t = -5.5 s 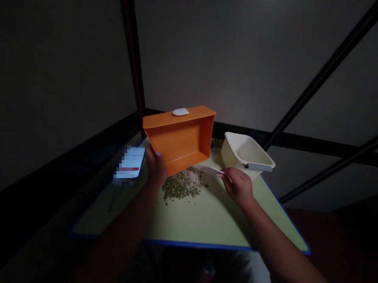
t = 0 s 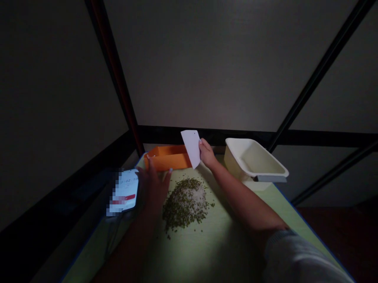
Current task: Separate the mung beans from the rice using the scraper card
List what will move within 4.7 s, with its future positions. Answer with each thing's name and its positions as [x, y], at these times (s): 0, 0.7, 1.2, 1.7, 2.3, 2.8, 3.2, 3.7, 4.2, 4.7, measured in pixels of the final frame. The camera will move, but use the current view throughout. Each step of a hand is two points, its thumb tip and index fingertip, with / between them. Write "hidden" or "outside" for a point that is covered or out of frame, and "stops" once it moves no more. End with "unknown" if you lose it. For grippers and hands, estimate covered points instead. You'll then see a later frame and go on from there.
white scraper card: [191, 148] [207, 145] [198, 166] [185, 181] [180, 177] [180, 183] [181, 190] stops
right hand: [197, 138]/[201, 147] [221, 151]/[217, 153] [206, 172]/[203, 170] [194, 184]/[189, 182] [190, 181]/[187, 178] [192, 187]/[187, 184] [195, 193]/[189, 191] stops

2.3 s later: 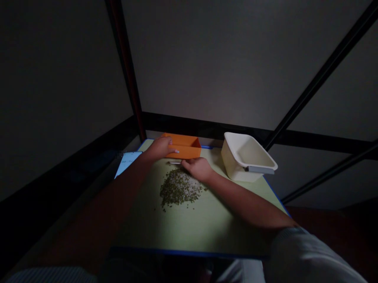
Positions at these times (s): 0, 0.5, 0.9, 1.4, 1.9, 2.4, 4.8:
white scraper card: [177, 163] [177, 168] [178, 174] [177, 173] [178, 174] [178, 174] [206, 187]
right hand: [186, 167]/[184, 164] [188, 172]/[184, 170] [190, 178]/[185, 176] [189, 178]/[185, 175] [190, 178]/[185, 175] [191, 177]/[186, 175] [216, 184]/[213, 187]

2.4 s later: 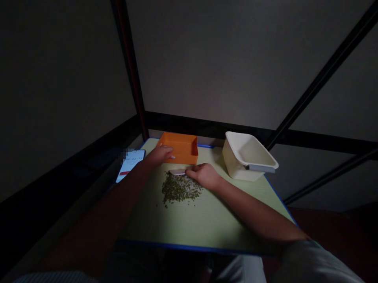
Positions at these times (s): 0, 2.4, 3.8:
white scraper card: [179, 172] [206, 184] [209, 194]
pile of mung beans and rice: [181, 188] [184, 182] [189, 184]
right hand: [192, 175]/[187, 173] [216, 181]/[213, 185] [220, 194]/[217, 197]

